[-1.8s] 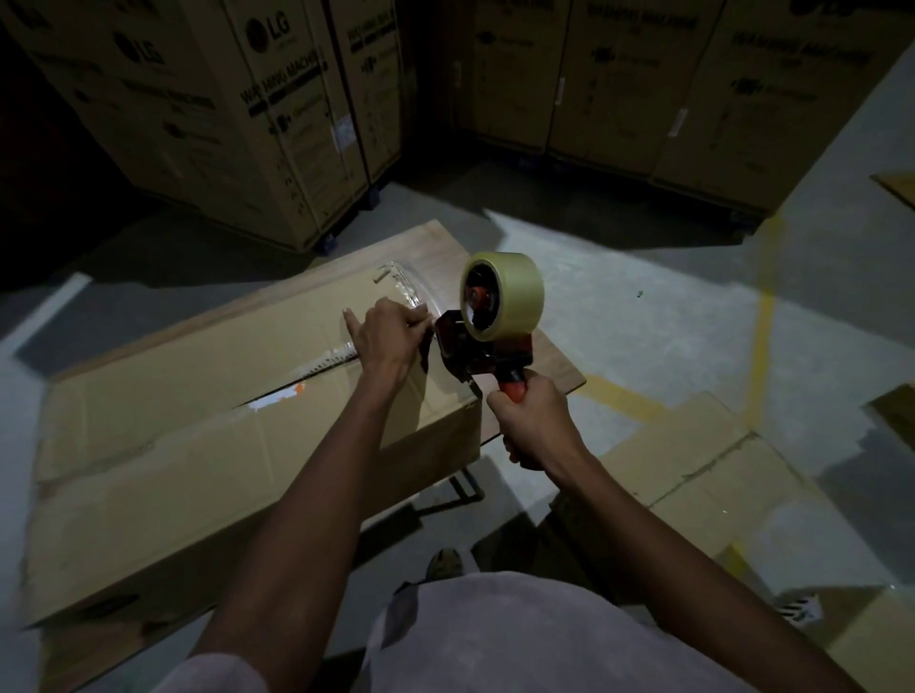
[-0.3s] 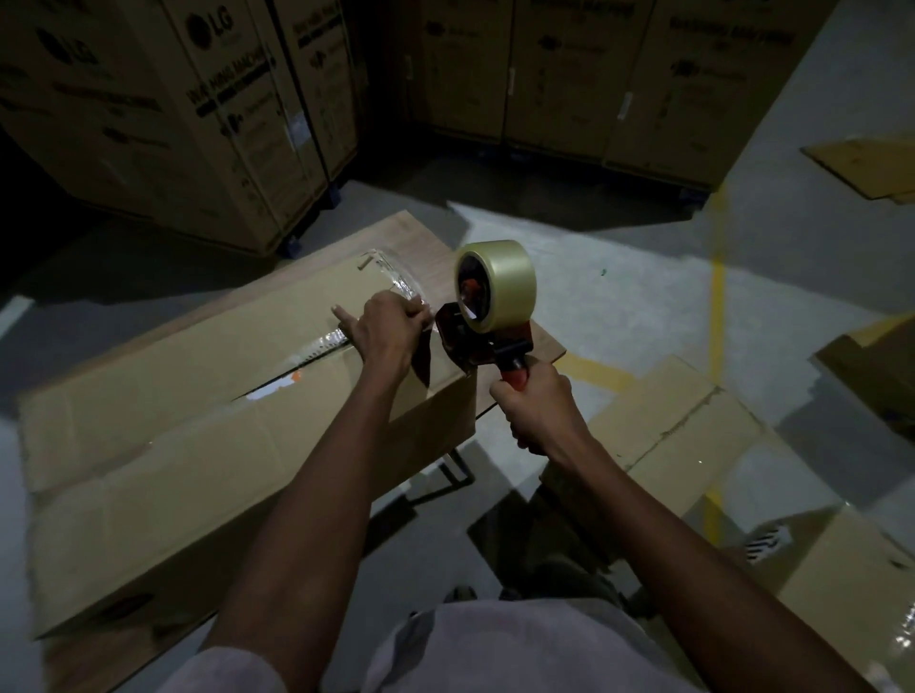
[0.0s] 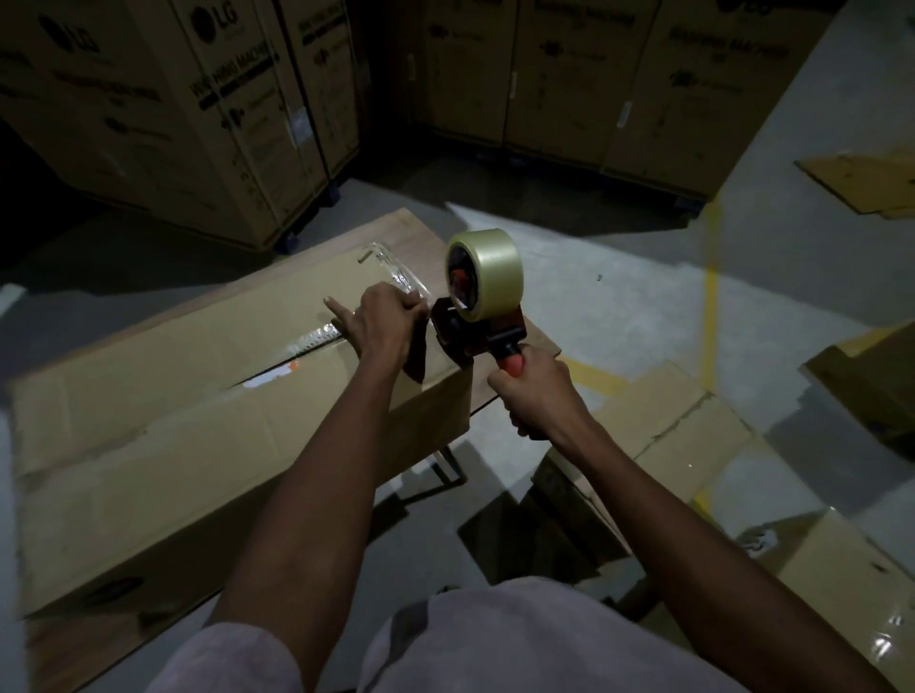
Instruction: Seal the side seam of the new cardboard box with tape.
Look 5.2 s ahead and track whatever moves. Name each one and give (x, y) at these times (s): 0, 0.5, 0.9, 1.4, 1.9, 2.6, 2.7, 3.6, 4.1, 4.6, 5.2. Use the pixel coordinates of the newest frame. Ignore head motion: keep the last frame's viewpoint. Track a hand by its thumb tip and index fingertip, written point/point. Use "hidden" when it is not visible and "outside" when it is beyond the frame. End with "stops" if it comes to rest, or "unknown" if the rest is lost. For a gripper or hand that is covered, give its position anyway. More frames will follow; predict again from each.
red tape gun with clear tape roll: (483, 310) (501, 325) (507, 329) (510, 329) (511, 326) (506, 325) (506, 324) (520, 357) (528, 352) (524, 376) (542, 375)
left hand: (418, 295)/(418, 308) (427, 298)/(419, 304) (435, 312)/(432, 313) (437, 311)/(433, 313) (436, 312)/(430, 305) (436, 311)/(431, 310) (436, 312)/(430, 312) (448, 332)/(441, 325) (450, 330)/(436, 320) (455, 334)/(444, 329) (461, 337)/(440, 323)
right hand: (495, 374)/(501, 374) (511, 389)/(515, 385) (512, 393)/(514, 390) (514, 392)/(517, 387) (517, 390)/(522, 389) (521, 389)/(526, 387) (522, 390)/(526, 390) (525, 422)/(529, 416) (539, 420)/(542, 422) (532, 439)/(537, 438) (555, 444)/(559, 442)

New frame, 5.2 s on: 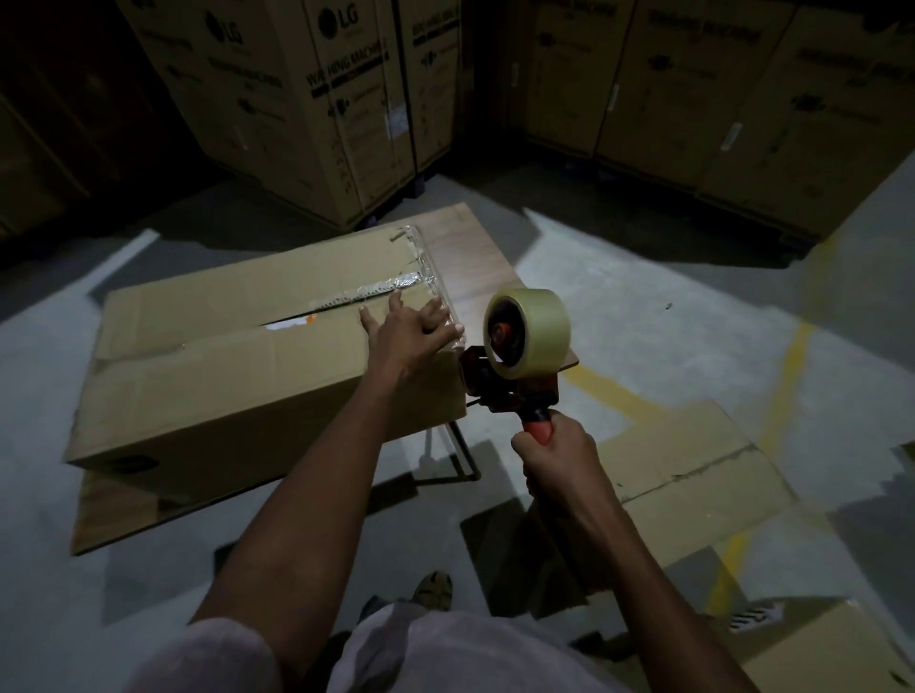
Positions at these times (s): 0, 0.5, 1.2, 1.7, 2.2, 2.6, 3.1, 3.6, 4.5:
red tape gun with clear tape roll: (519, 370) (495, 371) (520, 432) (522, 403) (531, 379) (543, 341) (539, 292) (502, 313) (490, 293)
left hand: (457, 322)/(446, 307) (450, 322)/(446, 314) (449, 313)/(447, 312) (466, 351)/(444, 307) (467, 347)/(442, 306) (467, 338)/(437, 300) (467, 300)/(431, 269) (457, 306)/(433, 268) (478, 317)/(454, 276)
right hand: (516, 438)/(522, 437) (504, 436)/(506, 421) (530, 487)/(533, 484) (518, 467)/(524, 463) (517, 420)/(516, 446) (533, 383)/(529, 406) (539, 330)/(553, 337) (511, 356)/(521, 347) (502, 304)/(486, 331)

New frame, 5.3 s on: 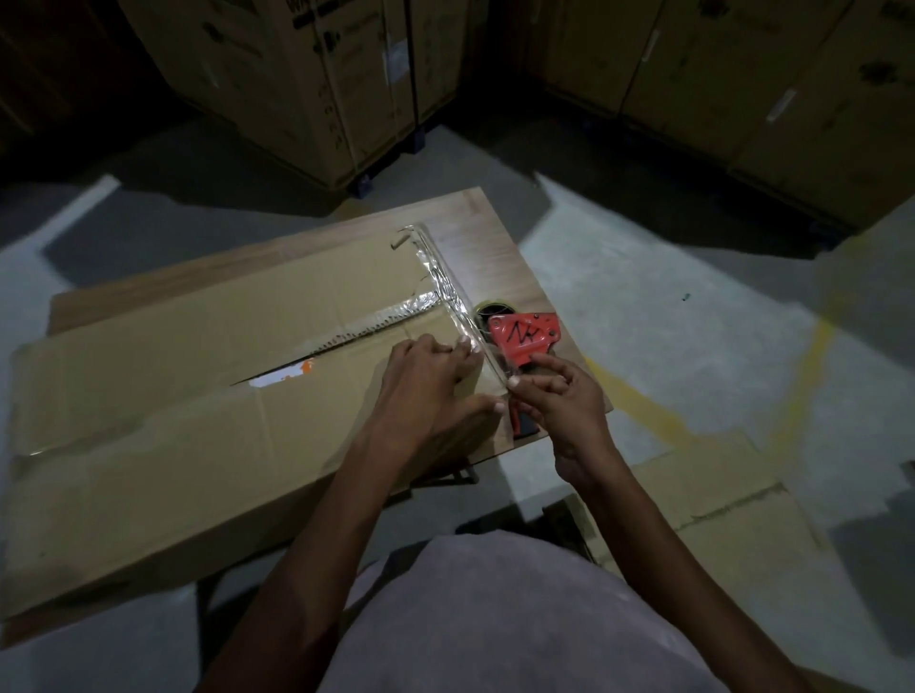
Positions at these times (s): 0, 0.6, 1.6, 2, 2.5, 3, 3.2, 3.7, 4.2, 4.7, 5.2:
left hand: (508, 392)/(484, 351) (428, 312)/(413, 286) (425, 315)/(411, 286) (425, 317)/(401, 281) (426, 315)/(400, 279) (425, 316)/(399, 277) (425, 312)/(399, 277) (422, 310)/(398, 275) (419, 309)/(393, 275) (414, 298)/(386, 264) (415, 298)/(387, 266)
right hand: (512, 385)/(531, 359) (472, 359)/(497, 314) (477, 348)/(460, 344) (473, 340)/(460, 335) (438, 281)/(442, 306) (414, 223)/(412, 250) (416, 226)/(410, 260) (469, 326)/(469, 358) (447, 308)/(445, 317) (410, 230)/(409, 248) (400, 221)/(391, 247)

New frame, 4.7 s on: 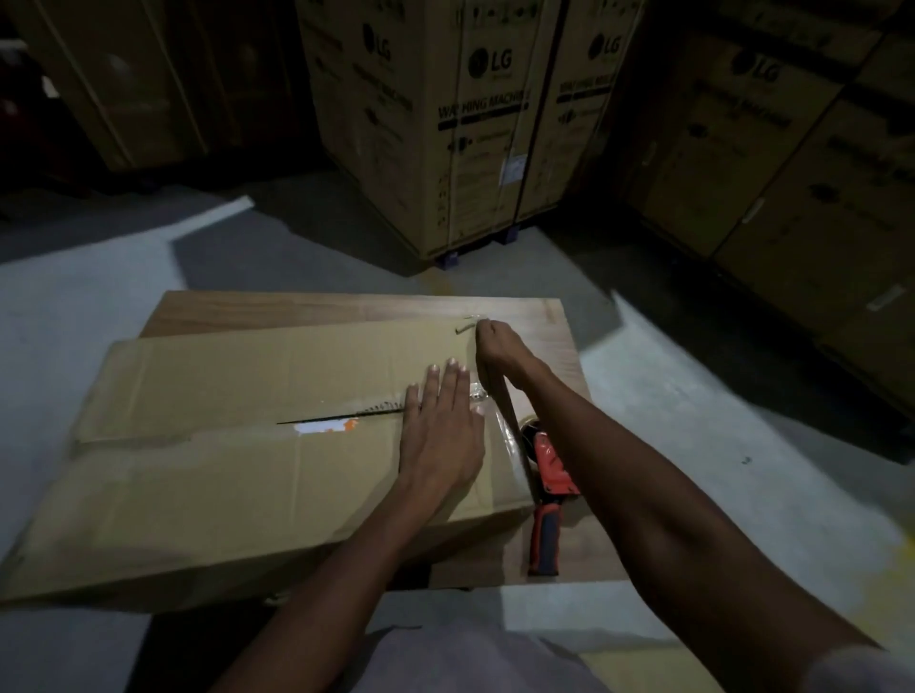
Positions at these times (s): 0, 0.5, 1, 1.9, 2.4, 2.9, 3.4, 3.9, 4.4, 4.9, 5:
left hand: (475, 401)/(458, 360) (476, 401)/(458, 362) (476, 403)/(460, 363) (477, 405)/(460, 363) (476, 409)/(460, 367) (477, 409)/(459, 365) (475, 403)/(460, 365) (477, 409)/(460, 366) (451, 414)/(454, 378) (293, 407)/(299, 382) (262, 396)/(269, 371)
right hand: (489, 332)/(482, 346) (482, 322)/(466, 343) (484, 319)/(464, 335) (495, 359)/(493, 364) (522, 467)/(524, 443) (502, 434)/(506, 435) (485, 327)/(479, 342) (533, 460)/(516, 492) (501, 516)/(513, 511) (367, 489)/(443, 504) (328, 482)/(426, 480)

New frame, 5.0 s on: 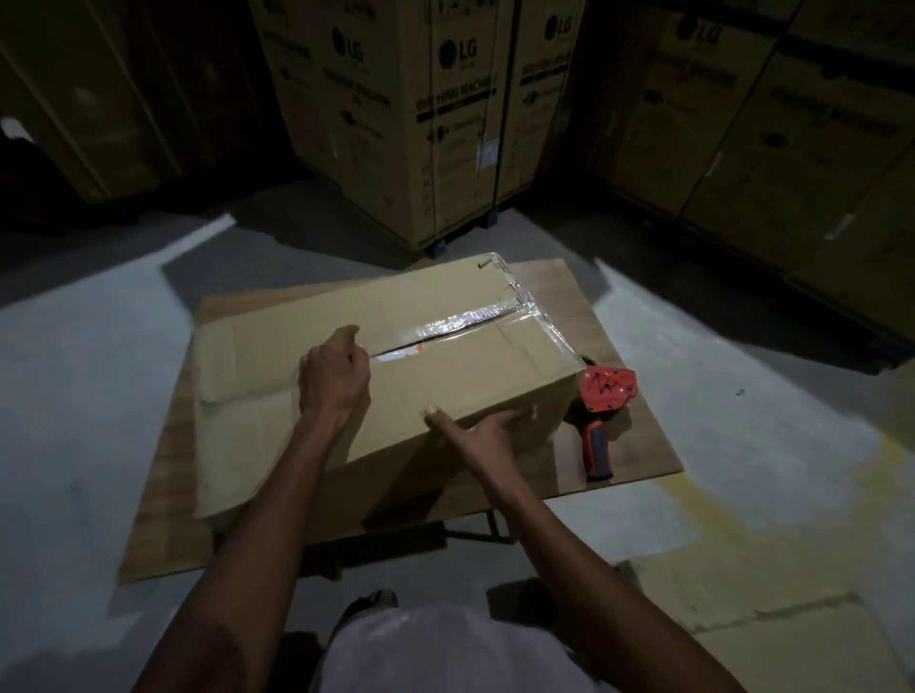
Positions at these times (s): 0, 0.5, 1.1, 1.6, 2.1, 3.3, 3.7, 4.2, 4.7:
long brown cardboard box: (380, 379) (342, 329) (330, 337) (342, 353) (355, 379) (328, 346) (295, 384) (316, 417) (318, 422)
left hand: (354, 344)/(353, 325) (277, 319)/(248, 286) (271, 326)/(219, 306) (291, 391)/(218, 400) (317, 445)/(233, 450) (371, 396)/(385, 388) (383, 405)/(383, 400) (438, 380)/(434, 384) (442, 376)/(436, 378)
right hand: (427, 401)/(494, 403) (417, 314)/(425, 329) (358, 367)/(405, 359) (410, 397)/(433, 373) (450, 428)/(489, 398) (433, 390)/(482, 367) (446, 381)/(469, 353) (470, 363)/(475, 333) (493, 366)/(497, 370)

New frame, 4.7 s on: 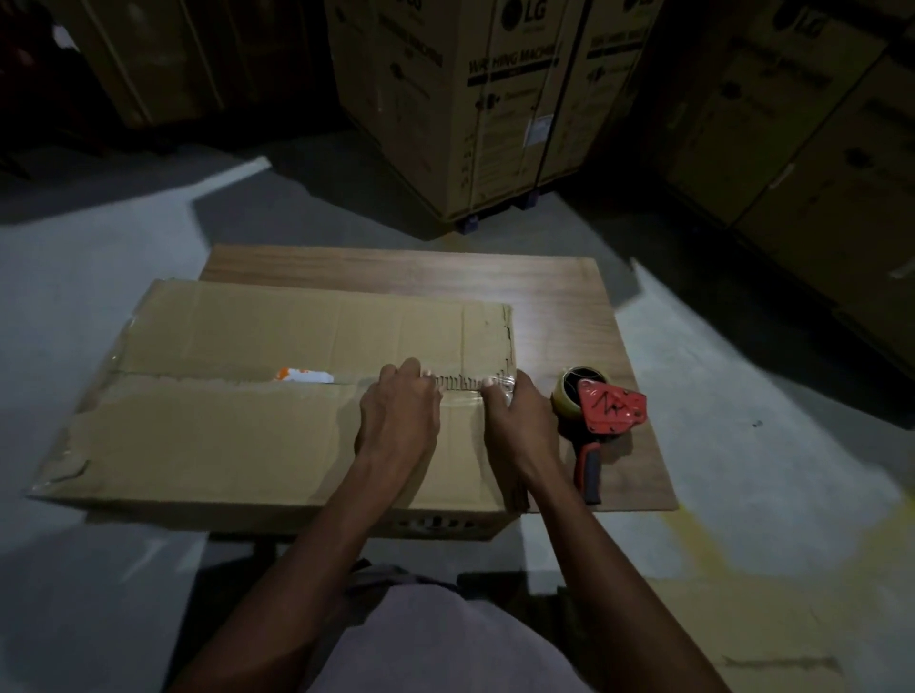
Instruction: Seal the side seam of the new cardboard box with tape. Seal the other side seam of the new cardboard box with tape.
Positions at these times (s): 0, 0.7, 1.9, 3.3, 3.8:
red tape gun with clear tape roll: (600, 410) (600, 410) (600, 410) (615, 364) (662, 332)
left hand: (435, 381)/(430, 381) (423, 404)/(425, 388) (449, 366)/(439, 375) (559, 411)/(557, 397) (532, 300)/(548, 340)
right hand: (493, 378)/(497, 382) (508, 362)/(507, 413) (508, 347)/(527, 384) (598, 422)/(606, 424) (619, 389)/(619, 408)

